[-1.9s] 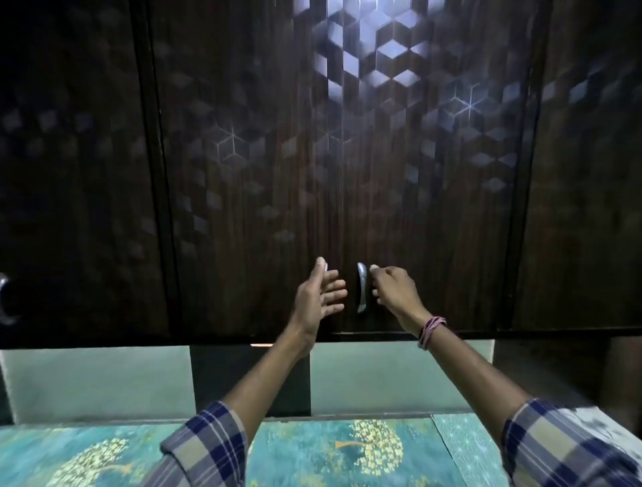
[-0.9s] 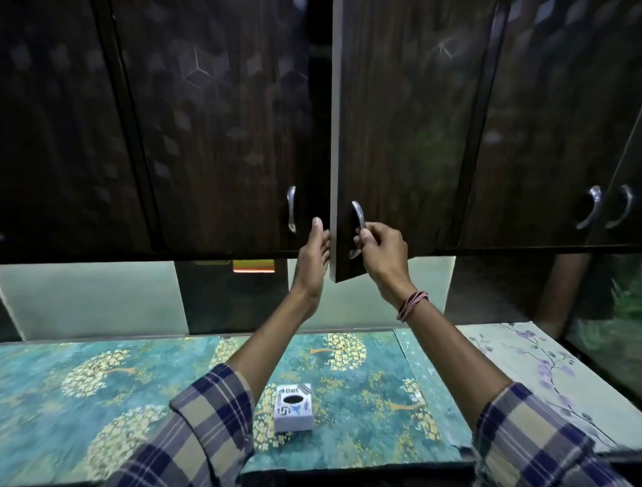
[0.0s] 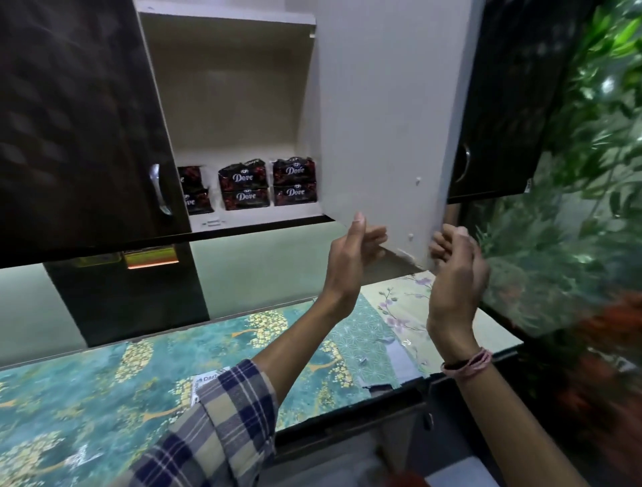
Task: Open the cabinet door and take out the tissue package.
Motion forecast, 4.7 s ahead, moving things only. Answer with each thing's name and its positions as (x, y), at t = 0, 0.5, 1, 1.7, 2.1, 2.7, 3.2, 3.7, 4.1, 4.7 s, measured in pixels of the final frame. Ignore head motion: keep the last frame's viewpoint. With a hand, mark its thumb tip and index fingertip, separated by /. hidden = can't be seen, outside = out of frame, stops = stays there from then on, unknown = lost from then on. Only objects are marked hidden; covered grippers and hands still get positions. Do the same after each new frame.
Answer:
dark cabinet door with silver handle: (386, 125) (336, 137) stops
dark cabinet door with silver handle: (75, 125) (75, 125) (42, 128) outside outside outside stops
Dove plastic tissue package: (193, 179) (193, 179) (193, 179) (193, 179) (193, 179) (193, 179) (193, 179) (193, 179) (174, 180) (163, 173)
left hand: (360, 217)/(385, 231) (121, 185)/(145, 191) (123, 179)/(163, 188) outside outside outside/(36, 224) (82, 159)/(107, 175) (88, 152)/(116, 166) (80, 157)/(108, 170) (80, 159)/(107, 171)
right hand: (459, 231)/(437, 226) (224, 182)/(208, 205) (197, 178)/(165, 197) outside outside (156, 182)/(130, 211) (194, 143)/(197, 160) (178, 157)/(197, 161) (169, 173)/(188, 172) (159, 174)/(188, 163)

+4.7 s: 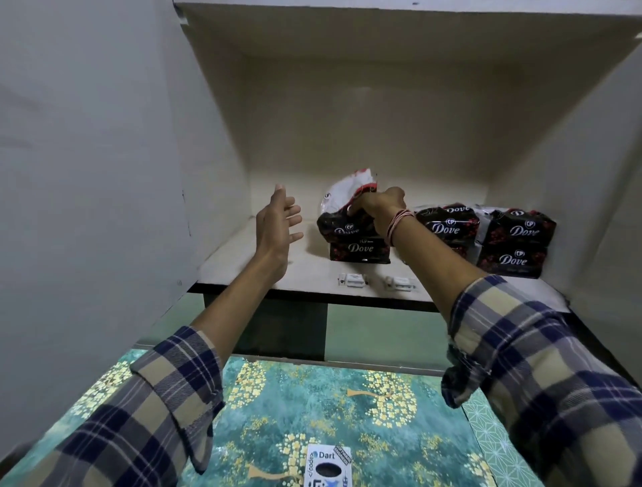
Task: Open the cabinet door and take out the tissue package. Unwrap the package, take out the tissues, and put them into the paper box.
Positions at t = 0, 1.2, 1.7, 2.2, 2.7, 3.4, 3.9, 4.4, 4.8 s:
Dove plastic tissue package: (347, 208) (363, 446) (303, 431) (303, 431) (283, 444) (249, 442) stops
stack of white tissues: hidden (364, 431) (309, 420) (313, 428) (328, 428) (273, 442) (271, 452) (273, 455) (274, 444)
white Dart tissue box: (328, 468) (328, 468) (328, 468) (328, 468) (328, 468) (328, 468) (328, 468) (326, 464) (336, 449)
left hand: (281, 188)/(297, 202) (327, 457)/(336, 461) (292, 438)/(287, 434) (295, 425)/(295, 429) (262, 442)/(254, 438) (247, 420)/(264, 443) (258, 463)/(260, 457) (273, 466)/(273, 456) (318, 438)/(321, 449)
right hand: (345, 211)/(374, 198) (355, 466)/(371, 454) (371, 419)/(375, 415) (328, 434)/(324, 435) (333, 440)/(334, 443) (273, 447)/(277, 454) (279, 450)/(283, 457) (298, 472)/(336, 444) (340, 442)/(343, 437)

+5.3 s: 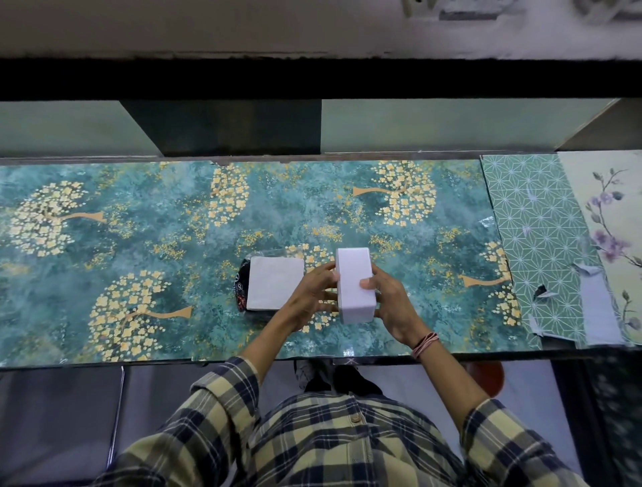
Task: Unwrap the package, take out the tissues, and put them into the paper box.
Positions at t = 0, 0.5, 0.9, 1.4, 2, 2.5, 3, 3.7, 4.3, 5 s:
stack of white tissues: (275, 283) (275, 283) (275, 283) (275, 283) (275, 283) (278, 284) (273, 282) (276, 280) (312, 274) (368, 290)
white Dart tissue box: (355, 285) (368, 283) (363, 288) (367, 297) stops
square grey-white box lid: (338, 284) (325, 274) (324, 280) (322, 266) (376, 234) (366, 240) stops
left hand: (341, 276)/(348, 264) (321, 264)/(330, 266) (318, 266)/(320, 272) (303, 254)/(322, 257) (281, 264)/(288, 264) (259, 285)/(256, 277) (264, 290)/(252, 295) (283, 279)/(274, 281) (310, 271)/(310, 271) (345, 282)/(349, 288)
right hand: (362, 282)/(354, 261) (393, 288)/(381, 293) (389, 299)/(380, 306) (389, 269)/(396, 287) (387, 244)/(390, 246) (369, 248)/(370, 246) (292, 303)/(291, 297) (296, 306)/(293, 299) (351, 243)/(322, 255) (378, 279)/(373, 283)

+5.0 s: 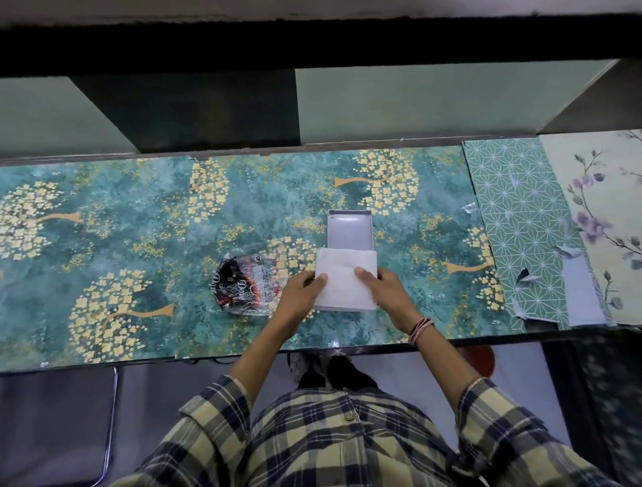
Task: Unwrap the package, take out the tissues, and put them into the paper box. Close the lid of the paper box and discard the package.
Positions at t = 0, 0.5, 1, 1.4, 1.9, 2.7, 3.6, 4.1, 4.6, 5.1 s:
square grey-white box lid: (350, 231) (350, 231) (350, 231) (350, 231) (350, 231) (350, 231) (349, 210) (349, 266) (349, 282) (348, 280)
left hand: (325, 273)/(330, 279) (325, 279)/(328, 282) (329, 278)/(323, 289) (337, 284)/(340, 269) (333, 291)/(333, 281) (329, 298)/(329, 272) (320, 246)/(327, 262) (324, 261)/(322, 260) (325, 282)/(320, 274) (323, 280)/(318, 271)
right hand: (358, 268)/(354, 272) (354, 269)/(358, 273) (360, 268)/(364, 275) (361, 285)/(357, 275) (359, 288)/(354, 273) (361, 293)/(359, 269) (370, 230)/(371, 236) (375, 256)/(367, 253) (372, 277)/(370, 259) (372, 274)/(374, 256)

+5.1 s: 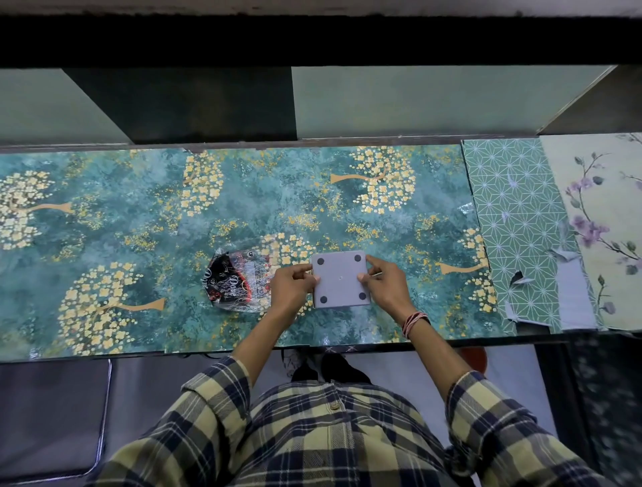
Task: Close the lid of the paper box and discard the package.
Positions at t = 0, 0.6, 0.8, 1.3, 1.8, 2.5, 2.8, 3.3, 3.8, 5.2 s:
Dove plastic tissue package: (241, 278) (241, 278) (241, 278) (241, 278) (241, 278) (241, 278) (241, 278) (241, 278) (241, 278) (314, 277)
white Dart tissue box: (340, 281) (340, 281) (335, 276) (334, 281) (333, 266) (334, 276) (338, 297) (329, 272) (329, 269) (332, 274)
left hand: (315, 278)/(310, 268) (314, 278)/(310, 271) (314, 278)/(314, 282) (314, 285)/(319, 284) (303, 258)/(307, 255) (313, 289)/(316, 273) (324, 295)/(331, 285) (316, 275)/(318, 286) (317, 272)/(317, 282) (269, 293)/(284, 288)
right hand: (364, 273)/(367, 255) (358, 275)/(364, 261) (358, 276)/(362, 279) (357, 275)/(357, 271) (358, 255)/(365, 258) (358, 266)/(354, 256) (332, 268)/(339, 248) (346, 276)/(343, 269) (346, 274)/(342, 271) (332, 284)/(323, 285)

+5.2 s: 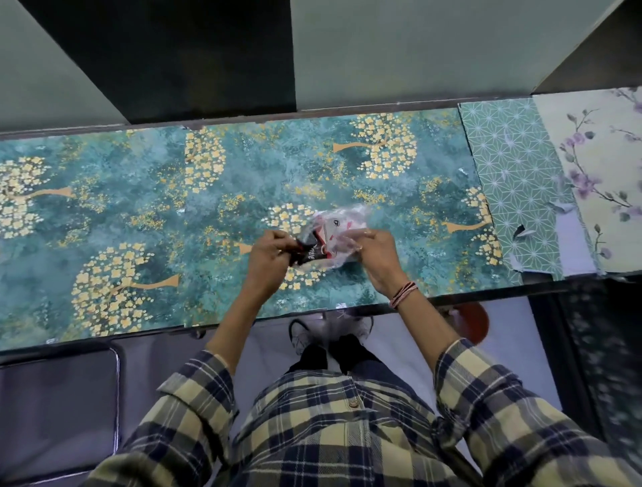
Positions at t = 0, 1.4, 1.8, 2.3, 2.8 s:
Dove plastic tissue package: (329, 238) (494, 356) (476, 349) (475, 333) (470, 320)
left hand: (286, 256)/(301, 250) (474, 349)/(469, 349) (474, 345)/(465, 347) (457, 321)/(456, 321) (460, 316)/(462, 315)
right hand: (347, 242)/(339, 243) (495, 365)/(502, 349) (474, 356)/(468, 351) (473, 339)/(481, 341) (462, 331)/(462, 333)

